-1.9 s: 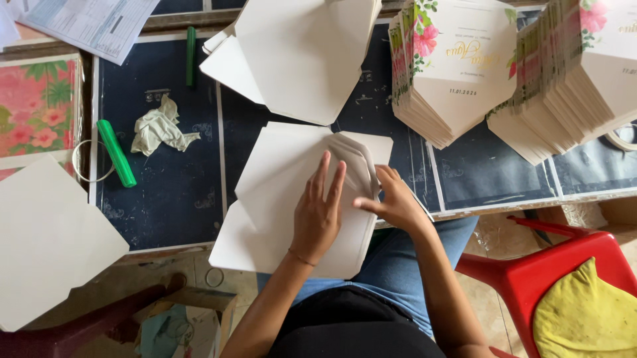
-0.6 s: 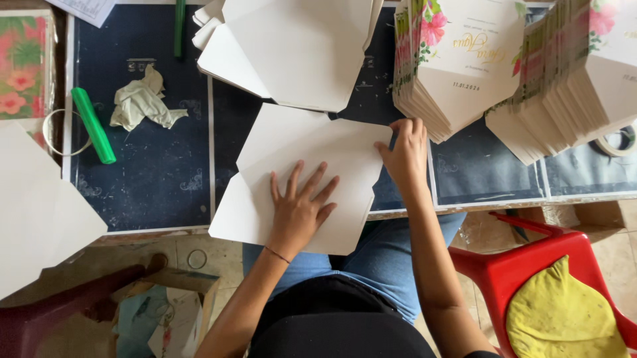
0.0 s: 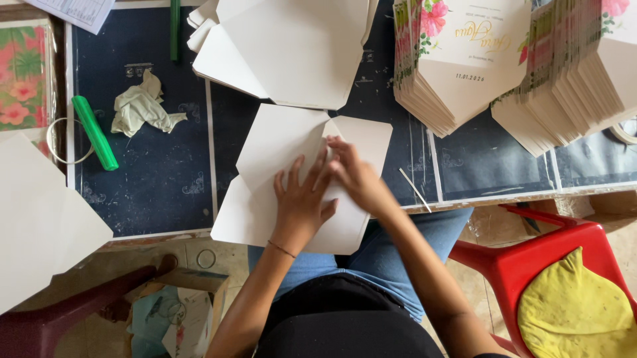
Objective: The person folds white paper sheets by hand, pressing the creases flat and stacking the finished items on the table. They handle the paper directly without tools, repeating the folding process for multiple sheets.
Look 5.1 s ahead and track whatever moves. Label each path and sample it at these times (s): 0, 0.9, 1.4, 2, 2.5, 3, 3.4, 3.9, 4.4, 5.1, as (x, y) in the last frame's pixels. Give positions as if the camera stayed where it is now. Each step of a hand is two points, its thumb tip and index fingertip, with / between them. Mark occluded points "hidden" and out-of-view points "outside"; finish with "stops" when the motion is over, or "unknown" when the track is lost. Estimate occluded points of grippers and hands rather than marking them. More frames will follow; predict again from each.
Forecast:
small bunch of white envelope sheets: (297, 177) (290, 185) (290, 185) (299, 19) (294, 18) hidden hidden hidden hidden hidden
thick stack of white envelope sheets: (287, 45) (287, 45) (287, 45) (287, 45) (287, 45) (366, 175) (375, 165) (364, 153) (376, 215) (357, 201)
left hand: (335, 201)/(332, 160) (337, 203)/(331, 171) (325, 202)/(303, 164) (265, 194)/(250, 172) (263, 186)/(268, 173) (308, 197)/(268, 105) (299, 180)/(294, 127) (309, 203)/(247, 119) (298, 218)/(297, 179) (285, 203)/(278, 180)
right hand: (328, 163)/(328, 143) (345, 155)/(348, 143) (334, 197)/(356, 156) (358, 21)/outside (342, 8)/outside (424, 160)/(455, 106) (426, 163)/(448, 136) (431, 174)/(432, 154) (432, 198)/(429, 164) (417, 188)/(413, 169)

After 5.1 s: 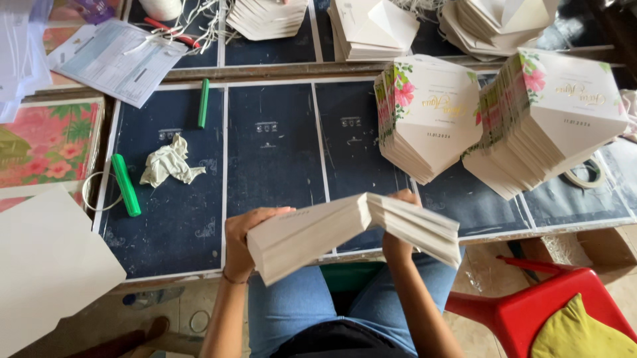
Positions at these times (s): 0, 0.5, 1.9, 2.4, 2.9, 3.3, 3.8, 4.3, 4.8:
thick stack of white envelope sheets: (350, 231) (321, 204) (322, 226) stops
small bunch of white envelope sheets: hidden hidden (323, 225) (318, 222) (320, 226) (320, 228) (316, 226) (317, 224) (309, 103)
left hand: (289, 231)/(284, 214) (266, 223)/(249, 207) (342, 242)/(341, 210) (338, 248)/(318, 198) (338, 231)/(348, 208) (342, 252)/(338, 218) (340, 252)/(336, 227) (334, 225)/(330, 197) (335, 243)/(343, 227)
right hand: (400, 221)/(397, 207) (363, 231)/(368, 219) (374, 194)/(386, 189) (311, 243)/(323, 196) (369, 204)/(388, 187) (375, 203)/(387, 187) (312, 258)/(321, 196) (376, 234)/(377, 220) (388, 97)/(396, 84)

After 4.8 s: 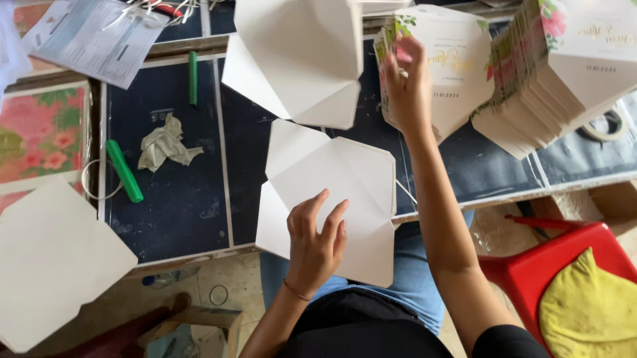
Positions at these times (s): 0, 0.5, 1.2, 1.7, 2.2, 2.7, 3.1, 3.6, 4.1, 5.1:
small bunch of white envelope sheets: (328, 199) (331, 201) (326, 199) (326, 203) (321, 207) (320, 206) (324, 200) (297, 71) stops
left hand: (340, 220)/(346, 203) (353, 228)/(350, 200) (353, 223)/(327, 176) (345, 202)/(358, 185) (351, 227)/(345, 198) (343, 222)/(341, 200) (346, 201)/(335, 171) (324, 206)/(318, 187) (350, 224)/(339, 188) (335, 206)/(349, 180)
right hand: (388, 58)/(397, 42) (378, 169)/(394, 155) (326, 218)/(325, 171) (373, 176)/(393, 156) (373, 171)/(382, 159) (323, 216)/(326, 164) (379, 207)/(384, 197) (384, 26)/(388, 3) (378, 173)/(391, 154) (379, 176)/(396, 148)

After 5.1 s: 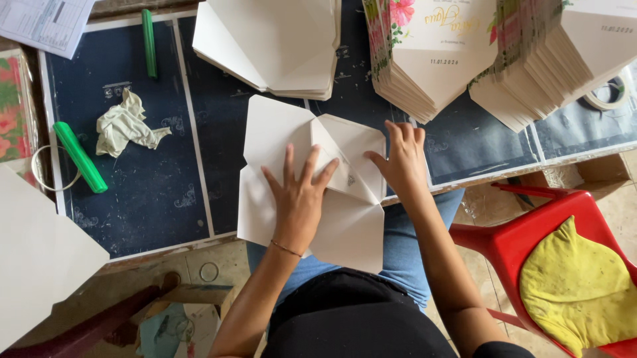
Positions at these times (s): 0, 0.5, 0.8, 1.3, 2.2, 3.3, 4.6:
small bunch of white envelope sheets: (311, 184) (306, 189) (305, 188) (310, 188) (265, 30) stops
small bunch of white envelope sheets: hidden hidden hidden hidden (314, 184) (312, 184) (303, 192)
left hand: (322, 190)/(337, 163) (334, 208)/(322, 176) (328, 200)/(314, 182) (334, 184)/(328, 155) (334, 195)/(330, 161) (335, 198)/(330, 165) (329, 213)/(323, 176)
right hand: (369, 155)/(387, 124) (362, 155)/(370, 141) (305, 211)/(311, 164) (360, 198)/(367, 184) (382, 99)/(388, 93) (356, 158)/(364, 146) (337, 167)/(349, 151)

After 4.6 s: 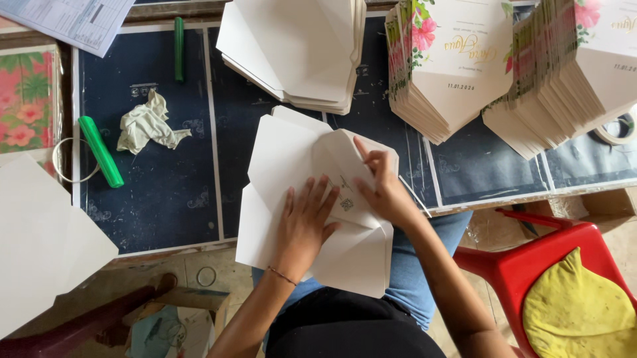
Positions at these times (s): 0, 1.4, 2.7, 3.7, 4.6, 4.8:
small bunch of white envelope sheets: (315, 202) (290, 46) (290, 46) (290, 46) hidden hidden
small bunch of white envelope sheets: hidden (326, 194) (322, 195) (319, 197) (293, 49) (293, 49)
left hand: (339, 225)/(337, 188) (344, 213)/(347, 177) (345, 201)/(356, 182) (343, 217)/(348, 177) (343, 210)/(346, 182) (350, 221)/(348, 187)
right hand: (352, 181)/(365, 166) (388, 126)/(403, 109) (375, 170)/(396, 152) (354, 213)/(376, 177) (393, 109)/(401, 90) (382, 169)/(401, 153)

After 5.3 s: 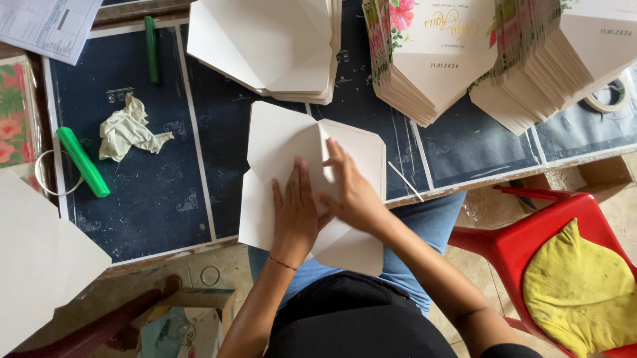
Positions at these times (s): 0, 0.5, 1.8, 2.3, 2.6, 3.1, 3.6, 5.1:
small bunch of white envelope sheets: (311, 187) (311, 187) (312, 189) (275, 46) (272, 41) (262, 35) stops
left hand: (335, 211)/(308, 165) (333, 195)/(334, 170) (328, 187)/(312, 158) (324, 205)/(318, 187) (331, 201)/(333, 180) (341, 213)/(344, 195) (345, 211)/(343, 182) (337, 194)/(343, 180)
right hand: (320, 196)/(325, 150) (364, 159)/(381, 138) (366, 190)/(365, 178) (363, 18)/outside (366, 92)/(371, 91) (307, 74)/(323, 100) (371, 151)/(376, 139) (362, 162)/(371, 135)

